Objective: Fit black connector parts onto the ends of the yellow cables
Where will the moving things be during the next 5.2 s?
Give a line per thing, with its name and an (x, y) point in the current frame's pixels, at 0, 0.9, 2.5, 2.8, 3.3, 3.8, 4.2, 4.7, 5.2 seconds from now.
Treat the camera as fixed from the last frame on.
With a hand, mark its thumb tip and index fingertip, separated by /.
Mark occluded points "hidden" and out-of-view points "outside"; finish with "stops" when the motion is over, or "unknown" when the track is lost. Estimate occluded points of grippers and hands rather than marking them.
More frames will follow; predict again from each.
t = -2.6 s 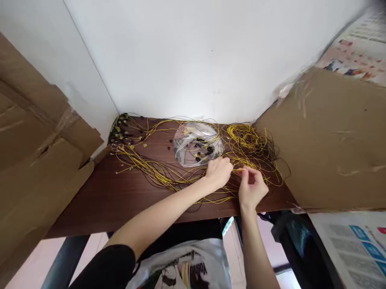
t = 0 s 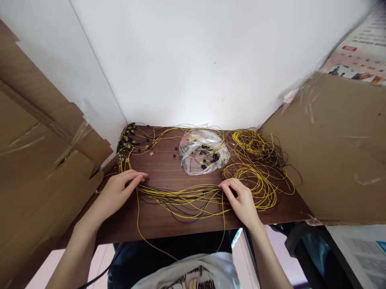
yellow cable: (180, 260) (207, 195) hidden (208, 196) (209, 197) stops
small black connector: (174, 156) (174, 156) (189, 150) (189, 151) (191, 153) stops
left hand: (145, 177)/(150, 177) (176, 137)/(180, 140) (190, 154)/(190, 150) (189, 154)/(191, 149) (191, 157)/(191, 153) (191, 156)/(192, 153) stops
right hand: (224, 186)/(221, 190) (212, 141)/(209, 141) unknown

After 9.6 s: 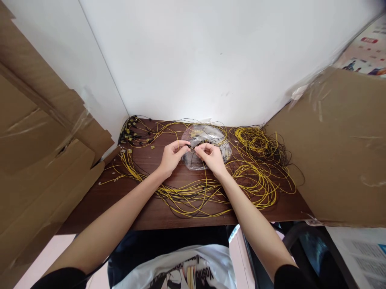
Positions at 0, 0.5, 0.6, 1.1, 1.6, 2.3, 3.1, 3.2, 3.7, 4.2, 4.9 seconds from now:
yellow cable: (205, 193) (207, 192) (207, 191) (207, 191) (205, 191) (186, 218) (182, 213) (181, 212) stops
left hand: (190, 148)/(191, 145) (191, 149)/(191, 146) (191, 150)/(190, 146) (191, 149)/(192, 146) (190, 146)/(190, 144) (191, 149)/(194, 152) (193, 150)/(194, 156) stops
right hand: (195, 148)/(196, 152) (195, 147)/(193, 153) (195, 147)/(192, 153) (193, 149)/(191, 155) (194, 148)/(193, 155) (196, 148)/(195, 147) (201, 144)/(200, 147) (202, 143)/(201, 146) (209, 138)/(204, 143) (200, 144)/(201, 145) (204, 142)/(204, 143)

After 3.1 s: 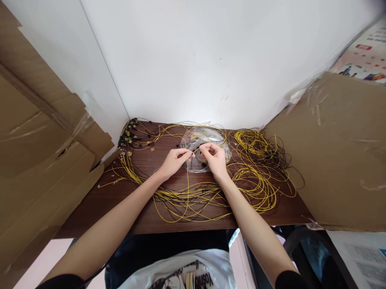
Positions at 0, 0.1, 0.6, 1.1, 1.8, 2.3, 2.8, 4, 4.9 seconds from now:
yellow cable: (182, 217) (181, 216) (180, 214) (180, 214) (181, 213) (181, 208) (180, 204) (182, 203) (184, 198)
left hand: (193, 153)/(194, 159) (192, 152)/(194, 159) (194, 153)/(194, 160) (194, 153)/(194, 160) (194, 154)/(195, 161) (194, 153)/(195, 160) (194, 153)/(194, 160) (195, 153)/(192, 162) (193, 153)/(186, 165)
right hand: (201, 147)/(200, 150) (202, 146)/(201, 149) (209, 140)/(204, 146) (200, 147)/(201, 148) (204, 145)/(204, 146) (211, 140)/(211, 143) (210, 141)/(210, 143) (196, 150)/(194, 150) (195, 154)/(192, 155)

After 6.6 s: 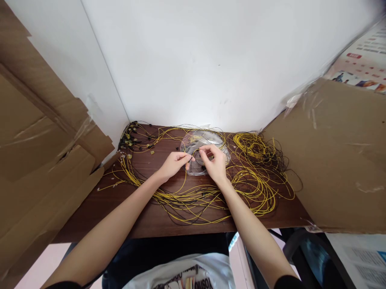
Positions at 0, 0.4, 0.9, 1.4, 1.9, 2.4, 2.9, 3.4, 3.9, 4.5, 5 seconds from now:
yellow cable: (180, 189) (180, 189) (175, 181) (175, 182) (175, 182) (179, 183) (180, 191) (182, 190) stops
left hand: (193, 156)/(196, 162) (193, 156)/(189, 168) (193, 156)/(194, 163) (194, 157)/(191, 167) (193, 156)/(189, 168) (194, 156)/(195, 162) (195, 157)/(195, 161) (195, 157)/(196, 159) (195, 157)/(196, 161) stops
right hand: (202, 151)/(199, 150) (194, 157)/(191, 157) (208, 147)/(205, 147) (197, 154)/(193, 152) (196, 157)/(193, 153) (203, 152)/(204, 151) (196, 155)/(192, 155) (204, 150)/(200, 151) (196, 155)/(194, 155) (198, 152)/(196, 157) (195, 155)/(193, 158)

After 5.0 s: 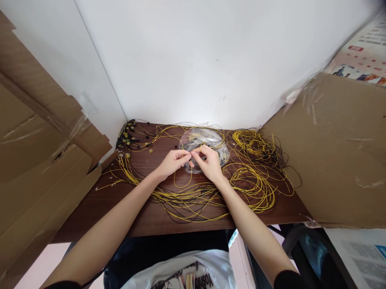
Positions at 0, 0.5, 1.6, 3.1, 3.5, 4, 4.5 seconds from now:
yellow cable: (182, 187) (183, 185) (183, 176) (183, 140) (184, 139) (188, 141) (196, 145)

